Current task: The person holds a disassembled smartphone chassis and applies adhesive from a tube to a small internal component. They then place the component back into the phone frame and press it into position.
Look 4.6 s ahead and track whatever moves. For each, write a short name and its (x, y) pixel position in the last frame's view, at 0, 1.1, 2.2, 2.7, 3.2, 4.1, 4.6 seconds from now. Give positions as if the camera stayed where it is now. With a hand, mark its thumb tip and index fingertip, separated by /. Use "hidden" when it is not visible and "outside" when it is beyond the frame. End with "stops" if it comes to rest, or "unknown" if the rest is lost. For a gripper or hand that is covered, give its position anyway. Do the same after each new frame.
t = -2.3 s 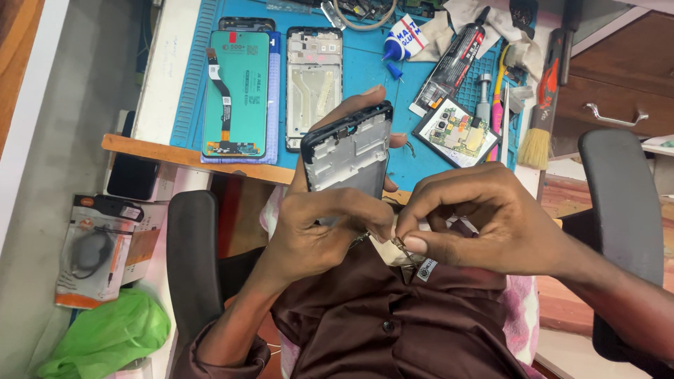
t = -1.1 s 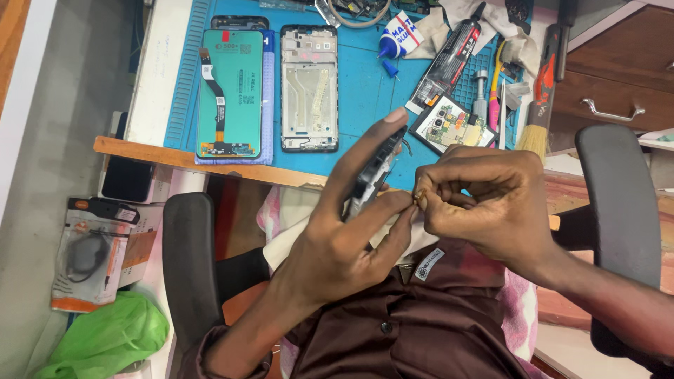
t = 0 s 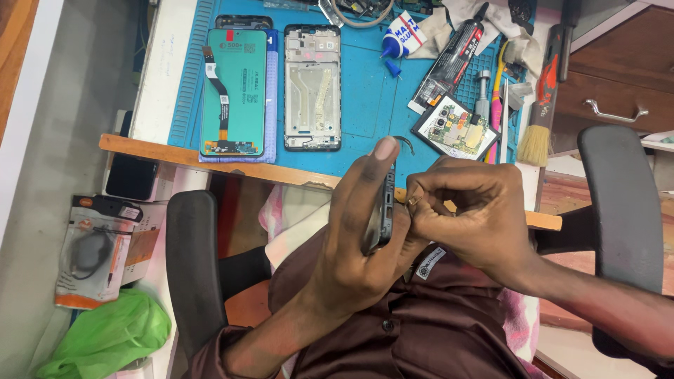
black phone chassis with silver plate: (383, 205) (353, 186) (368, 165) (376, 147) stops
small thin flex cable strip: (408, 202) (401, 186) (436, 134) (451, 158) (457, 162) (442, 207) (426, 187)
left hand: (434, 221)/(399, 202) (393, 203)/(388, 203) (386, 133)/(353, 76) (388, 125)/(382, 103) (448, 177)/(444, 157) (435, 204)/(435, 192) (418, 197)/(419, 180)
right hand: (414, 206)/(407, 192) (425, 172)/(400, 169) (471, 117)/(458, 128) (492, 135)/(480, 147) (481, 160)/(468, 168) (458, 179)/(456, 159) (447, 201)/(456, 160)

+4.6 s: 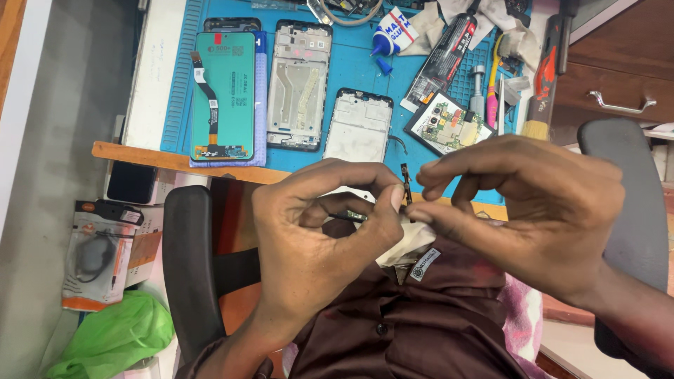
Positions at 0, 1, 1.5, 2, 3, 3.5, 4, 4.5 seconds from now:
left hand: (398, 197)/(400, 180) (396, 194)/(391, 167) (392, 195)/(388, 168) (394, 188)/(390, 173) (397, 199)/(388, 173) (399, 199)/(386, 172) (403, 202)/(387, 173) (403, 197)/(392, 178)
right hand: (428, 201)/(437, 159) (419, 206)/(417, 171) (418, 204)/(406, 171) (420, 199)/(412, 166) (415, 204)/(418, 175) (414, 205)/(415, 178) (415, 201)/(420, 177) (420, 191)/(419, 166)

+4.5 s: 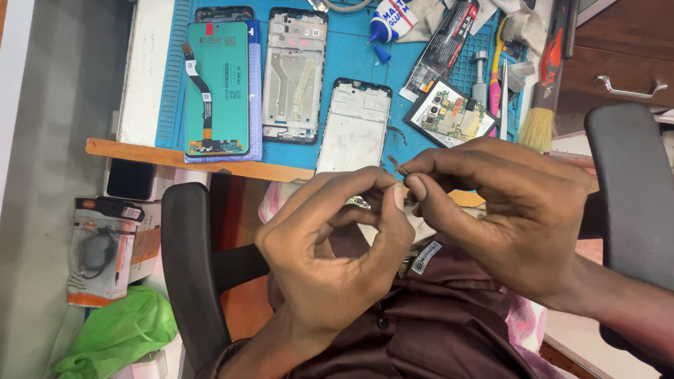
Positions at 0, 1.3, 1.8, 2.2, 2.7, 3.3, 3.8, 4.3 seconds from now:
small thin flex cable strip: (401, 172) (393, 189) (386, 211) (347, 181) (354, 179) (380, 188) (386, 185) (371, 180)
white glue tube with blue nozzle: (391, 21) (391, 21) (391, 21) (408, 69) (451, 65) (448, 148) (431, 133) (414, 138)
left hand: (399, 193)/(387, 173) (385, 184)/(384, 164) (373, 211)/(383, 192) (338, 183)/(345, 172) (346, 177)/(366, 156) (360, 170)/(384, 166) (374, 196)/(401, 150) (372, 189)/(399, 145)
right hand: (417, 186)/(416, 160) (412, 186)/(397, 182) (409, 205)/(393, 223) (423, 63)/(421, 36) (443, 76)/(443, 51) (459, 156)/(425, 121) (460, 121)/(415, 109) (455, 131)/(414, 115)

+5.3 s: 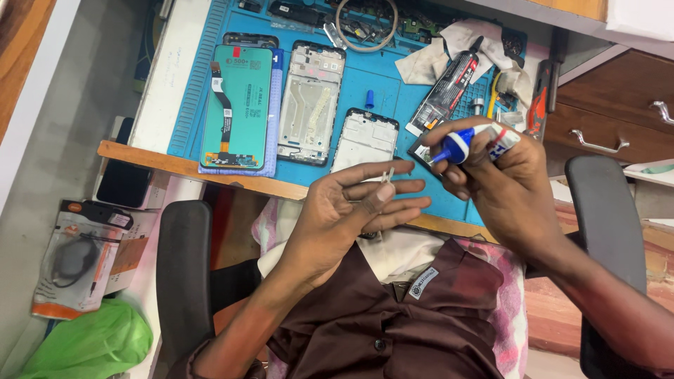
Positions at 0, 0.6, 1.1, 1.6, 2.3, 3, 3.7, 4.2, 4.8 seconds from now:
small thin flex cable strip: (385, 189) (385, 188) (382, 183) (379, 180) (388, 190) (401, 191) stops
white glue tube with blue nozzle: (474, 144) (470, 160) (473, 155) (474, 158) (470, 162) (466, 177) (437, 177) (422, 184) (418, 184)
left hand: (392, 186)/(410, 165) (389, 192)/(398, 155) (382, 184)/(401, 153) (379, 179)/(394, 148) (389, 196)/(402, 165) (407, 202)/(419, 174) (410, 209)/(413, 182) (408, 208)/(409, 180) (407, 211)/(408, 184)
right hand: (472, 131)/(432, 138) (469, 148)/(437, 169) (474, 141)/(453, 168) (458, 173)/(450, 175) (466, 151)/(448, 174) (461, 159)/(445, 156) (454, 166)/(422, 149) (426, 173)/(417, 161) (424, 174)/(418, 162)

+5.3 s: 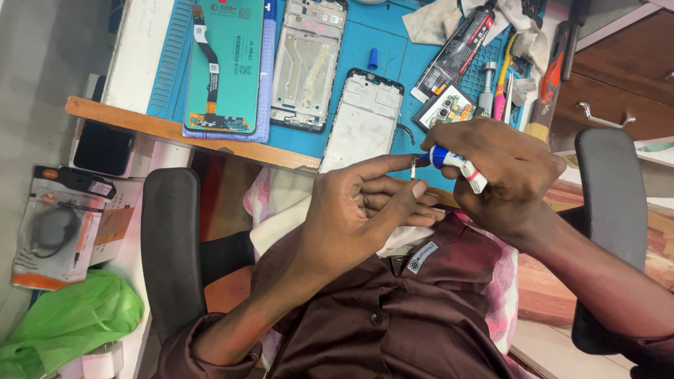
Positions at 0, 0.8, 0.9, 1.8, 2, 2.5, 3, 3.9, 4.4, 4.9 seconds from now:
white glue tube with blue nozzle: (455, 163) (459, 165) (451, 166) (460, 164) (458, 166) (448, 176) stops
left hand: (417, 190)/(417, 159) (418, 190)/(422, 162) (418, 189)/(417, 160) (414, 187)/(418, 152) (413, 184)/(419, 142) (411, 190)/(414, 148) (411, 190)/(415, 148) (411, 186)/(412, 144) (406, 187)/(412, 138) (406, 188)/(416, 142)
right hand: (433, 151)/(435, 137) (437, 153)/(438, 135) (427, 162)/(435, 140) (436, 155)/(439, 135) (429, 165)/(443, 140) (414, 180)/(431, 145) (413, 181)/(430, 144) (412, 189)/(425, 149) (415, 183)/(426, 148) (416, 181)/(424, 149)

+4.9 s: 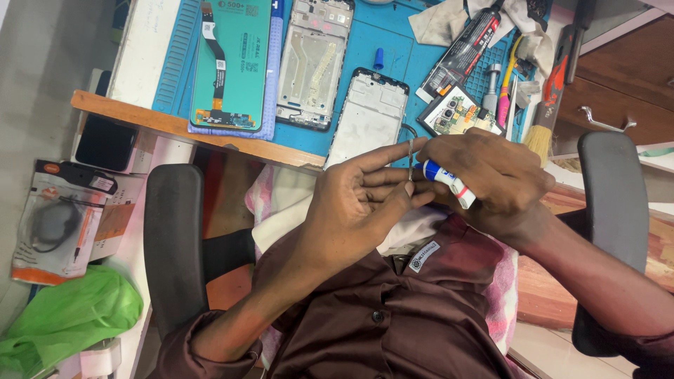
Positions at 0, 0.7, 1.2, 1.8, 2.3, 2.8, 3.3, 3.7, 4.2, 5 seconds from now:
white glue tube with blue nozzle: (447, 179) (446, 183) (460, 177) (479, 171) (495, 140) (473, 159) (476, 167) (475, 167) (472, 179) (466, 179)
left hand: (408, 187)/(419, 142) (410, 187)/(418, 139) (399, 161)/(424, 146) (413, 182)/(421, 147) (417, 183)/(417, 133) (409, 168)/(413, 124) (407, 168)/(414, 130) (407, 171)/(413, 131) (403, 167)/(409, 130) (402, 166)/(408, 132)
right hand: (419, 181)/(428, 149) (422, 186)/(429, 150) (435, 169)/(436, 154) (470, 166)/(449, 153) (496, 130)/(462, 131) (465, 143)/(455, 136) (459, 155)/(451, 144) (458, 156)/(456, 141) (458, 166)/(452, 148) (460, 155)/(447, 142)

